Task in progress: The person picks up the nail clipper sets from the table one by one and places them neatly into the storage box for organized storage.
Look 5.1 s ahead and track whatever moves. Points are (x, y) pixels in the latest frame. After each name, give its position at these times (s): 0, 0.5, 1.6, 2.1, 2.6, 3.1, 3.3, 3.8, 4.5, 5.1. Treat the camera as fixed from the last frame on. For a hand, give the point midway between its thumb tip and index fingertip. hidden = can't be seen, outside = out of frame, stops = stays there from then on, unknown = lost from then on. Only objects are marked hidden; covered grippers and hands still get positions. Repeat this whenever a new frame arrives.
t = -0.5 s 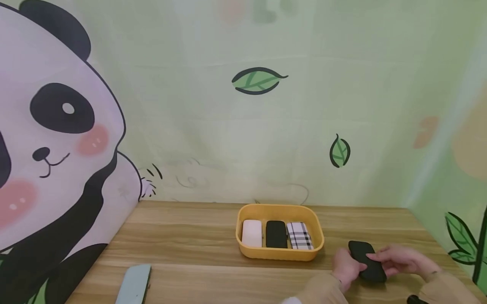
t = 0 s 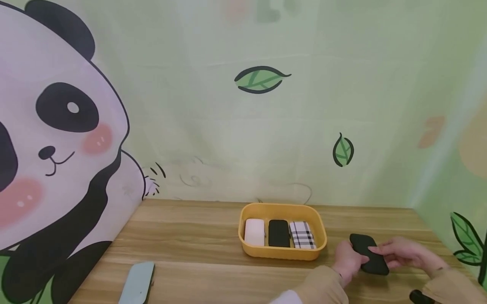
black nail clipper case: (369, 254) (356, 246) (328, 233) (317, 230) (304, 229) (292, 226) (288, 225) (280, 223) (272, 222) (268, 223)
left hand: (350, 246) (340, 238) (313, 227) (302, 220) (290, 218) (278, 215) (276, 214) (268, 214) (260, 214) (257, 214)
right hand: (356, 244) (346, 237) (320, 226) (309, 222) (298, 220) (287, 218) (284, 216) (277, 214) (271, 215) (267, 215)

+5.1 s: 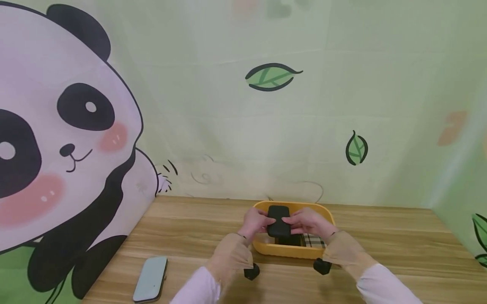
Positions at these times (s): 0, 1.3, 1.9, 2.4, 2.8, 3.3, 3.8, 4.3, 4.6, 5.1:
black nail clipper case: (279, 221) (277, 222) (275, 222) (274, 223) (273, 224) (271, 225) (269, 226) (268, 228) stops
left hand: (267, 212) (253, 206) (249, 206) (251, 212) stops
right hand: (277, 214) (276, 213) (275, 214) (274, 215) (272, 215) (271, 216) (269, 218) (267, 220) stops

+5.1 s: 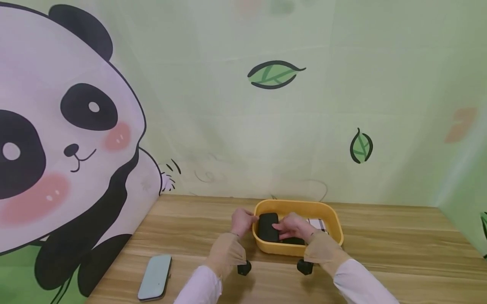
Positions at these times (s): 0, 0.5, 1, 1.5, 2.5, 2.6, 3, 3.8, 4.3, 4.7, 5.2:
left hand: (254, 212) (254, 213) (254, 213) (254, 213) (252, 210) (250, 208) (239, 213) (212, 222) (199, 228) (180, 232) (156, 241)
right hand: (268, 220) (268, 221) (269, 223) (269, 224) (272, 209) (271, 207) (263, 203) (236, 207) (231, 220) (225, 228) (220, 234)

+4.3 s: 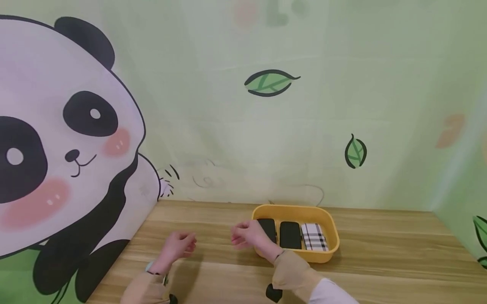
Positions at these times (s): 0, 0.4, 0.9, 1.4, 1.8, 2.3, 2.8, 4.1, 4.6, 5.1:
light blue nail clipper case: (153, 277) (153, 277) (153, 277) (153, 277) (153, 277) (152, 281) (153, 281) (163, 281) (167, 282) (169, 280)
left hand: (197, 232) (178, 236) (153, 246) (148, 253) (148, 261) (153, 260) (153, 264) (160, 267) (164, 266) (169, 265)
right hand: (229, 224) (223, 232) (217, 238) (208, 246) (204, 251) (198, 256) (192, 262) (179, 273) (177, 276) (176, 276)

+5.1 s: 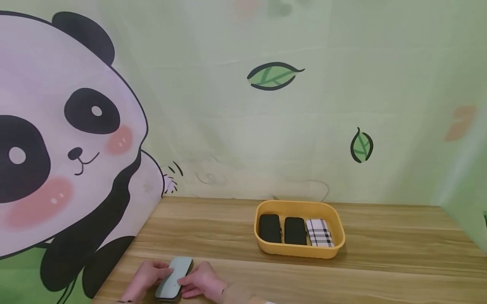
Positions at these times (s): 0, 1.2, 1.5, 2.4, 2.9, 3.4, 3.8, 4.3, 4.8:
light blue nail clipper case: (174, 279) (184, 265) (188, 260) (202, 249) (213, 242) (223, 237) (232, 233) (240, 228) (248, 225)
left hand: (174, 261) (182, 252) (185, 247) (198, 237) (207, 232) (219, 226) (227, 223) (234, 219) (241, 216)
right hand: (182, 273) (194, 256) (198, 252) (210, 241) (219, 234) (230, 229) (238, 225) (245, 221) (252, 219)

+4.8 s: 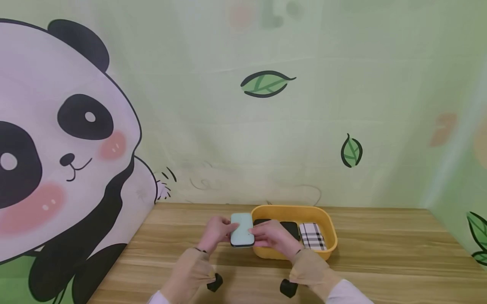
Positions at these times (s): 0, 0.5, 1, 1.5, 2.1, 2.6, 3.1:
light blue nail clipper case: (242, 230) (249, 228) (256, 228) (261, 228) (266, 227) (271, 226) (275, 228)
left hand: (235, 221) (241, 219) (247, 218) (252, 219) (256, 218) (261, 218) (265, 219)
right hand: (246, 223) (252, 221) (259, 221) (263, 221) (267, 220) (272, 220) (275, 220)

